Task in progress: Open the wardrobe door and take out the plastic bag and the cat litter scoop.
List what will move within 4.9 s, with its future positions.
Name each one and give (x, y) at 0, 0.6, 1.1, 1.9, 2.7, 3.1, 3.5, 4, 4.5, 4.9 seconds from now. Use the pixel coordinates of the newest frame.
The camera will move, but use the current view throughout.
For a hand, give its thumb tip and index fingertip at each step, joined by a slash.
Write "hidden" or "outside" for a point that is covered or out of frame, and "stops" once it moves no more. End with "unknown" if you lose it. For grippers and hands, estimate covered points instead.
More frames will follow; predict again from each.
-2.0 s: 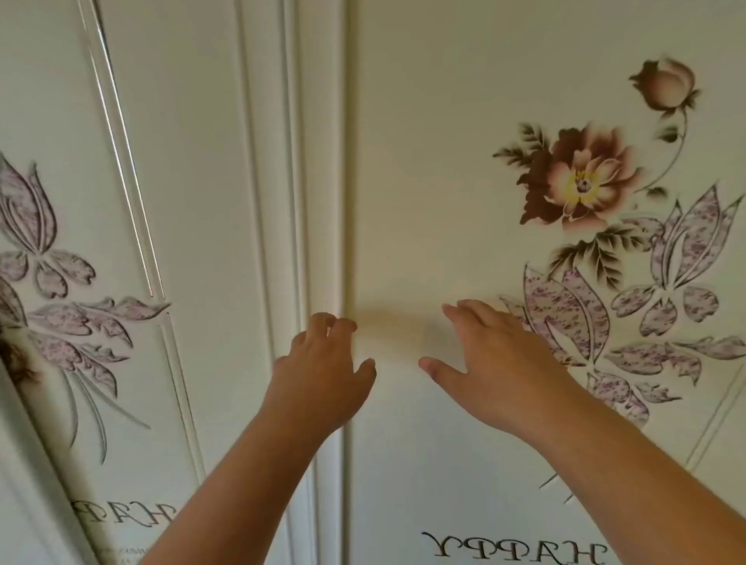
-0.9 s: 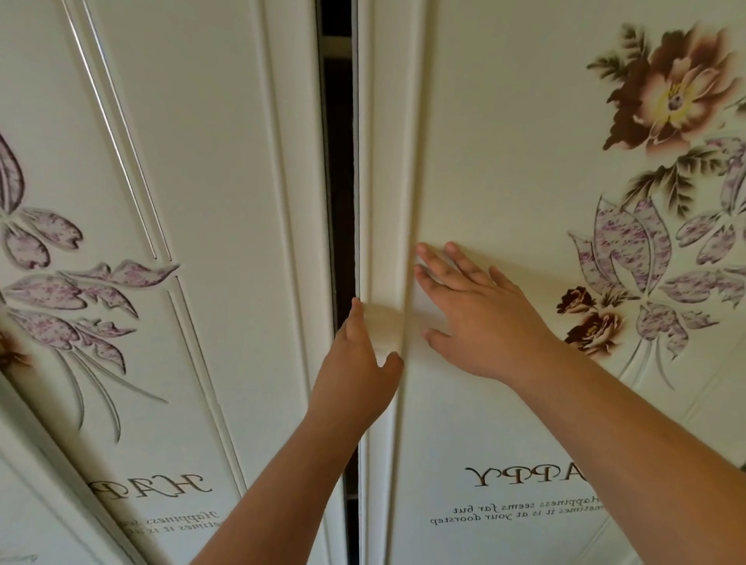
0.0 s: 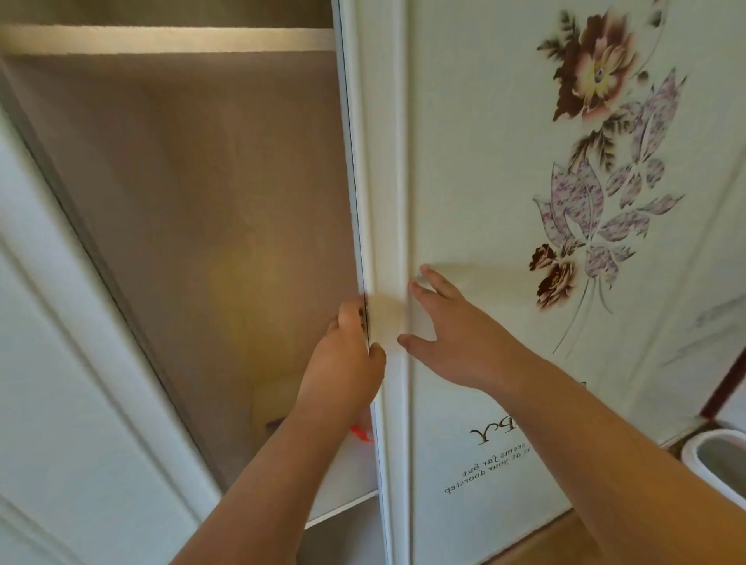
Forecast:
white floral sliding wardrobe door: (554, 239) (625, 224) (670, 213) (687, 211) (557, 396) stops
red plastic bag: (361, 432) (361, 432) (361, 432) (361, 432) (361, 432) (361, 432) (361, 432) (361, 432) (362, 330) (358, 317)
left hand: (373, 343)/(366, 305) (493, 298)/(480, 270) (550, 275)/(542, 253) (577, 270)/(561, 244) (360, 422)/(349, 405) (330, 439)/(323, 423) (342, 437)/(335, 422) (344, 435)/(336, 420) (347, 426)/(337, 409) (378, 400)/(347, 357)
right hand: (399, 333)/(411, 276) (509, 291)/(513, 233) (570, 273)/(581, 219) (590, 264)/(604, 218) (421, 390)/(410, 370) (391, 408)/(386, 388) (384, 421)/(378, 409) (363, 442)/(366, 431) (364, 418)/(365, 423) (367, 351)/(359, 344)

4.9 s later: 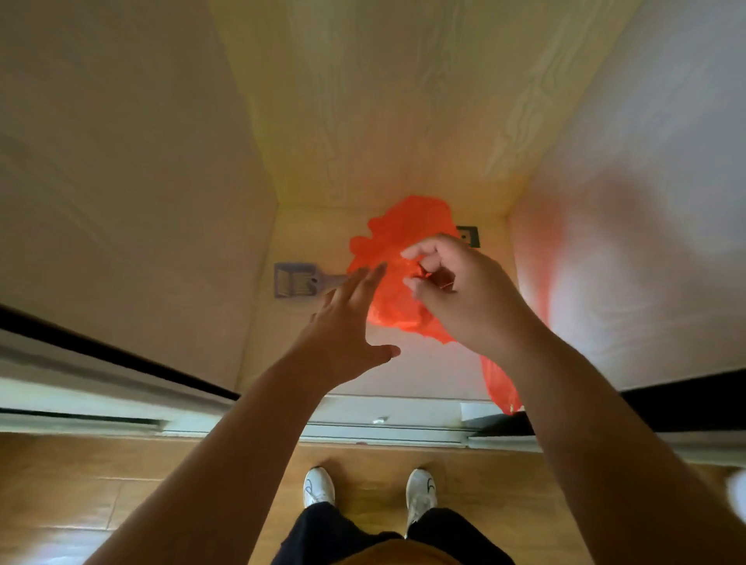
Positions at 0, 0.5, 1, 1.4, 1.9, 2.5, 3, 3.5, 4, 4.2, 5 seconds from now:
red plastic bag: (399, 262) (423, 317) (391, 293) (386, 322) (336, 266) (403, 323) (404, 352) (387, 321) (364, 354) (365, 343) (369, 350)
left hand: (400, 352)/(381, 259) (382, 270)/(390, 271) (373, 188)/(391, 187) (451, 308)/(416, 146) (290, 180)/(297, 158) (475, 282)/(449, 205) (490, 307)/(447, 207) (360, 245)/(399, 215) (411, 209)/(420, 170) (456, 308)/(367, 128) (383, 310)/(378, 215)
right hand: (412, 280)/(403, 259) (463, 263)/(481, 200) (439, 314)/(444, 264) (417, 237)/(394, 225) (515, 324)/(526, 229) (443, 201)/(425, 216) (470, 177)/(458, 168) (418, 262)/(414, 209) (381, 283)/(382, 288) (411, 241)/(391, 235) (389, 255)/(377, 232)

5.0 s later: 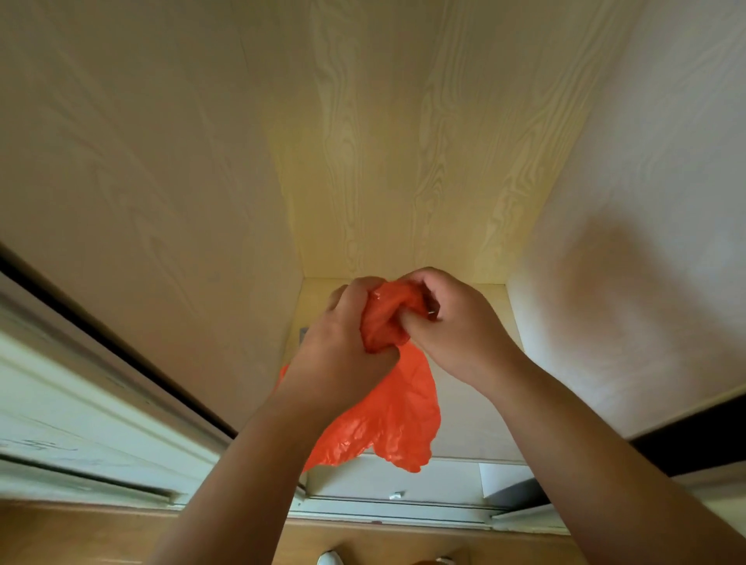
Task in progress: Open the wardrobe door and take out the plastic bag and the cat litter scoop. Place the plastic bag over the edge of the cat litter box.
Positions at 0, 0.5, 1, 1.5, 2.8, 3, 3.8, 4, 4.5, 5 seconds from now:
red plastic bag: (387, 390) (339, 415) (291, 420) (295, 402) (402, 386) (485, 434) outside outside outside outside
gray cat litter scoop: (303, 334) (303, 334) (303, 334) (309, 331) (492, 411) (737, 559) hidden hidden hidden hidden
left hand: (398, 349)/(392, 280) (329, 343)/(337, 329) (291, 356)/(294, 346) (297, 345)/(298, 336) (434, 313)/(442, 302) (536, 355)/(553, 343) outside outside outside unknown
right hand: (401, 308)/(392, 292) (357, 341)/(354, 339) (349, 370)/(354, 350) (340, 364)/(345, 334) (514, 408)/(522, 433) (648, 483)/(654, 511) outside outside unknown

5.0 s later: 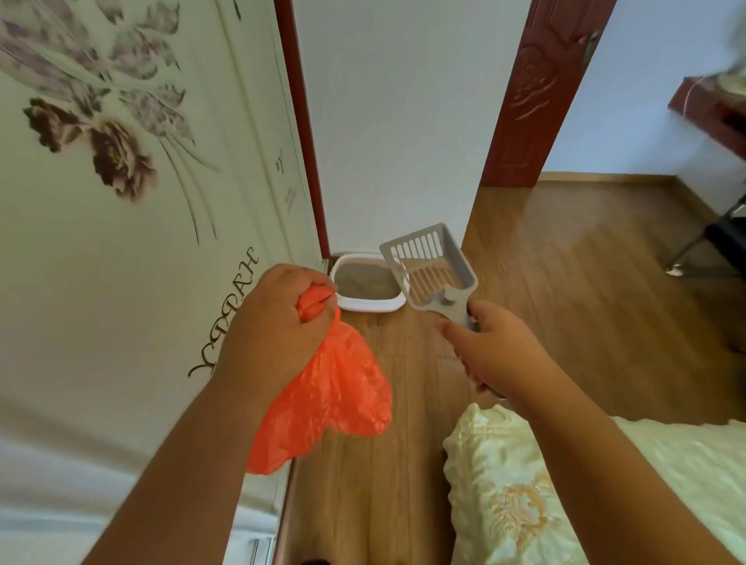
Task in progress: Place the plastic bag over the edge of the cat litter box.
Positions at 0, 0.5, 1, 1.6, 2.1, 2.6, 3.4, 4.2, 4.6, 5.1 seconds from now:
red plastic bag: (326, 375) (344, 270) (343, 210) (355, 182) (354, 210) (364, 259) (373, 288) (382, 292) stops
gray cat litter scoop: (448, 296) (421, 226) (397, 177) (399, 158) (389, 193) (394, 244) (395, 272) (393, 259) stops
left hand: (333, 301)/(335, 289) (353, 218)/(355, 209) (354, 174)/(355, 169) (359, 157)/(360, 153) (358, 193)/(360, 188) (367, 244)/(367, 240) (377, 272)/(377, 266) (388, 278)/(381, 263) (388, 277)/(382, 275) (380, 270)/(381, 276)
right hand: (439, 317)/(443, 325) (416, 246)/(421, 251) (394, 194)/(397, 197) (398, 172)/(399, 175) (387, 204)/(388, 206) (393, 252)/(393, 255) (392, 279)/(393, 282) (385, 272)/(388, 266) stops

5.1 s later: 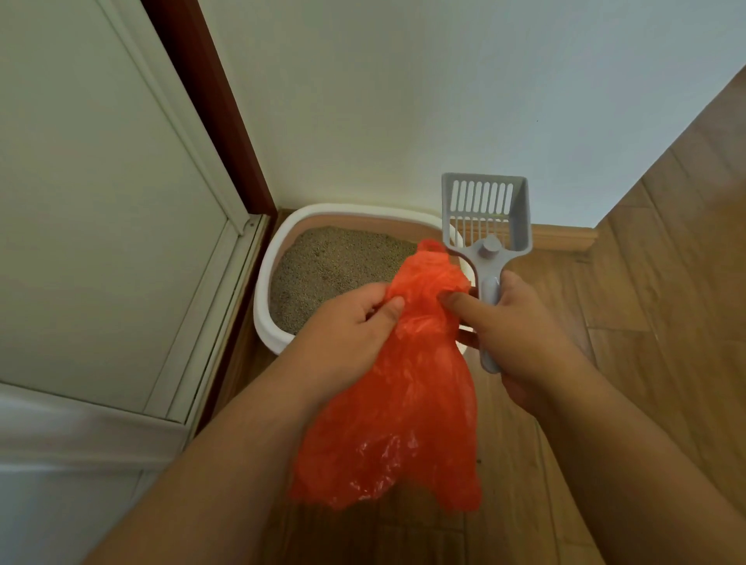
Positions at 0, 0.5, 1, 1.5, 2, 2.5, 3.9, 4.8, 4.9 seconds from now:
red plastic bag: (402, 390) (416, 377) (410, 383) (397, 378) (392, 394) (370, 398) (400, 406) (419, 403) (418, 403)
gray cat litter scoop: (488, 249) (503, 244) (532, 246) (534, 258) (442, 263) (429, 312) (445, 300) (515, 299) (498, 303)
left hand: (403, 292)/(407, 314) (434, 286)/(433, 261) (359, 295)/(390, 288) (339, 257)/(350, 265) (385, 264)/(405, 267) (341, 243)/(361, 225) (371, 319)/(400, 306) (304, 398)/(339, 302) (308, 382)/(351, 302)
right hand: (442, 287)/(452, 280) (439, 308)/(456, 278) (488, 317)/(502, 290) (524, 328)/(524, 308) (437, 344)/(424, 305) (419, 370)/(419, 353) (443, 345)/(451, 339) (544, 349)/(539, 325) (527, 346)/(520, 327)

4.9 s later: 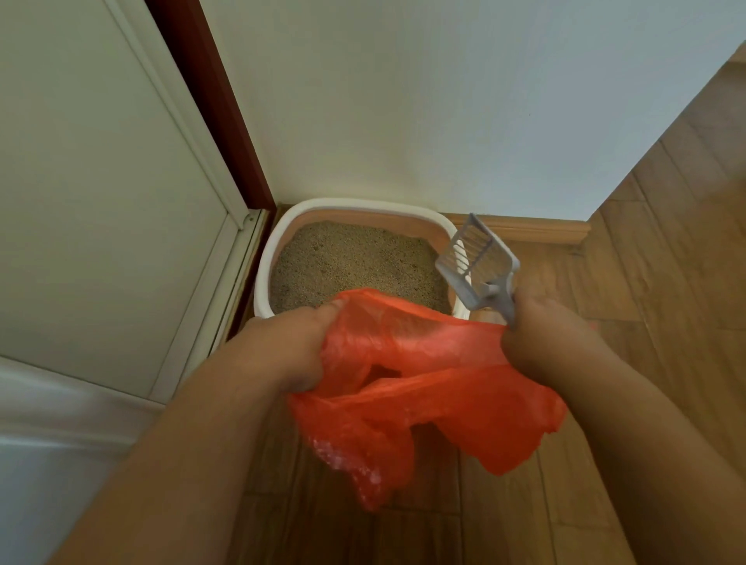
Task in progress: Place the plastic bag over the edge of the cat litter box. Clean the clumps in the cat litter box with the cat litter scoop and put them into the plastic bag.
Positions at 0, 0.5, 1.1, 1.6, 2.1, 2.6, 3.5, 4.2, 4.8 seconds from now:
red plastic bag: (414, 384) (395, 389) (399, 399) (408, 393) (397, 412) (383, 390) (374, 414) (388, 413) (389, 416)
gray cat litter scoop: (491, 289) (454, 282) (463, 308) (434, 296) (439, 336) (458, 320) (437, 358) (396, 286) (413, 321)
left hand: (308, 365)/(349, 289) (347, 394)/(345, 328) (307, 394)/(332, 305) (362, 312)/(373, 289) (343, 423)/(353, 305) (320, 390)/(336, 299) (317, 405)/(324, 335) (318, 368)/(328, 329) (316, 357)/(329, 328)
right hand: (518, 329)/(512, 312) (461, 333)/(465, 316) (480, 346)/(484, 324) (435, 336)/(439, 330) (456, 375)/(462, 362) (481, 378)/(478, 333) (454, 398)/(438, 378) (403, 288)/(418, 298) (429, 322)/(437, 327)

